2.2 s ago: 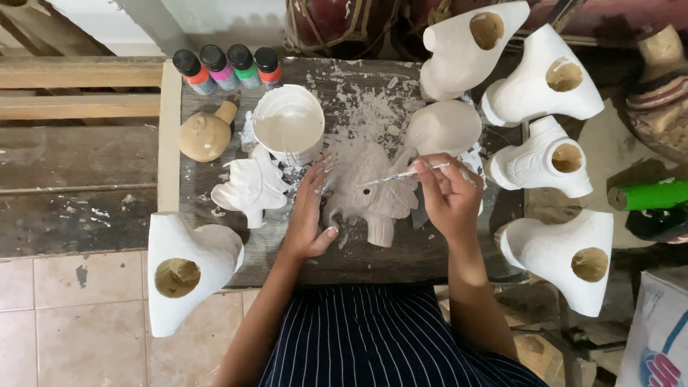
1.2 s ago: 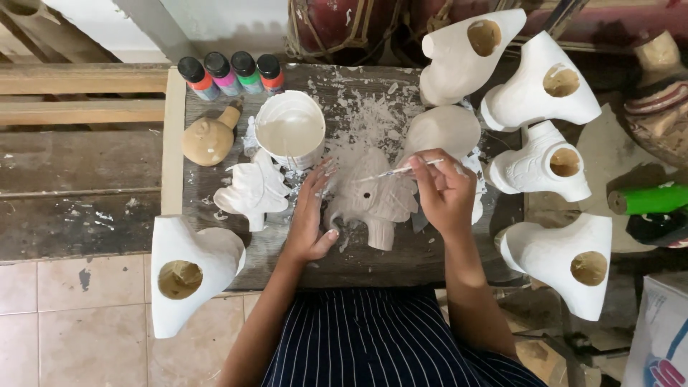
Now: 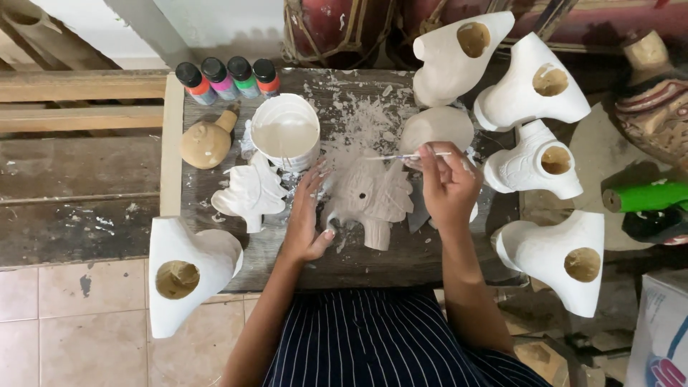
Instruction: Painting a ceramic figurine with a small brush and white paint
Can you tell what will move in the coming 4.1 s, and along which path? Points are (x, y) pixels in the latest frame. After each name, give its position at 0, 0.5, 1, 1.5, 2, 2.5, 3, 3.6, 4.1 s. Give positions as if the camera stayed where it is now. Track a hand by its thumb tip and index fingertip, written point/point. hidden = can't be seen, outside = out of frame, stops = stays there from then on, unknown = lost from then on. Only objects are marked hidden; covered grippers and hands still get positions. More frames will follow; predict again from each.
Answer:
small thin paintbrush: (409, 156) (410, 153) (414, 159) (436, 178) (451, 214) (437, 212) (441, 199) (431, 210) (445, 193)
left hand: (337, 232)/(327, 173) (336, 233)/(326, 174) (336, 232)/(326, 172) (333, 227)/(328, 173) (328, 225)/(327, 178) (325, 227)/(326, 177) (325, 226)/(326, 177) (324, 226)/(326, 176) (325, 219)/(328, 173)
right hand: (424, 147)/(415, 156) (423, 142)/(413, 152) (433, 150)/(424, 159) (471, 184)/(456, 184) (492, 232)/(478, 227) (479, 214)/(467, 212) (476, 210)/(464, 212) (472, 204)/(455, 208) (485, 199)/(472, 199)

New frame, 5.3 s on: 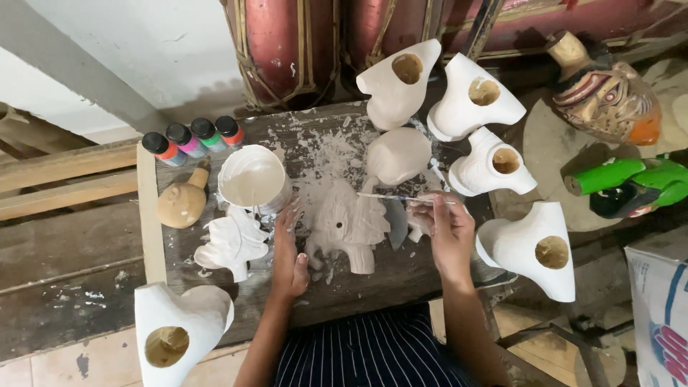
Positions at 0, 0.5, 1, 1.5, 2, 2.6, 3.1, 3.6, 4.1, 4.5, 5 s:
small thin paintbrush: (406, 199) (393, 196) (399, 209) (394, 230) (416, 201) (414, 220) (427, 198) (424, 202) (426, 200) (424, 199) (420, 191)
right hand: (443, 197)/(427, 200) (429, 191)/(414, 194) (432, 197)/(417, 203) (407, 213)/(402, 224) (451, 193)/(437, 200) (440, 198)/(432, 208) (466, 192)/(452, 197) (457, 197)/(442, 202) (458, 197)/(443, 199) (457, 197)/(442, 201) (437, 184)/(426, 189)

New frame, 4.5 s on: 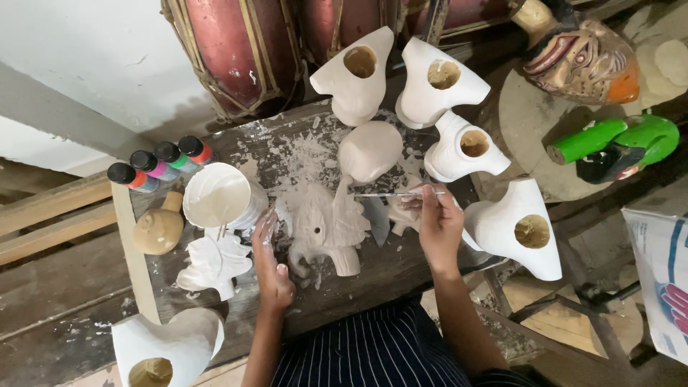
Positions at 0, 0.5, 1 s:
right hand: (431, 188)/(417, 194) (406, 179)/(396, 185) (430, 177)/(413, 188)

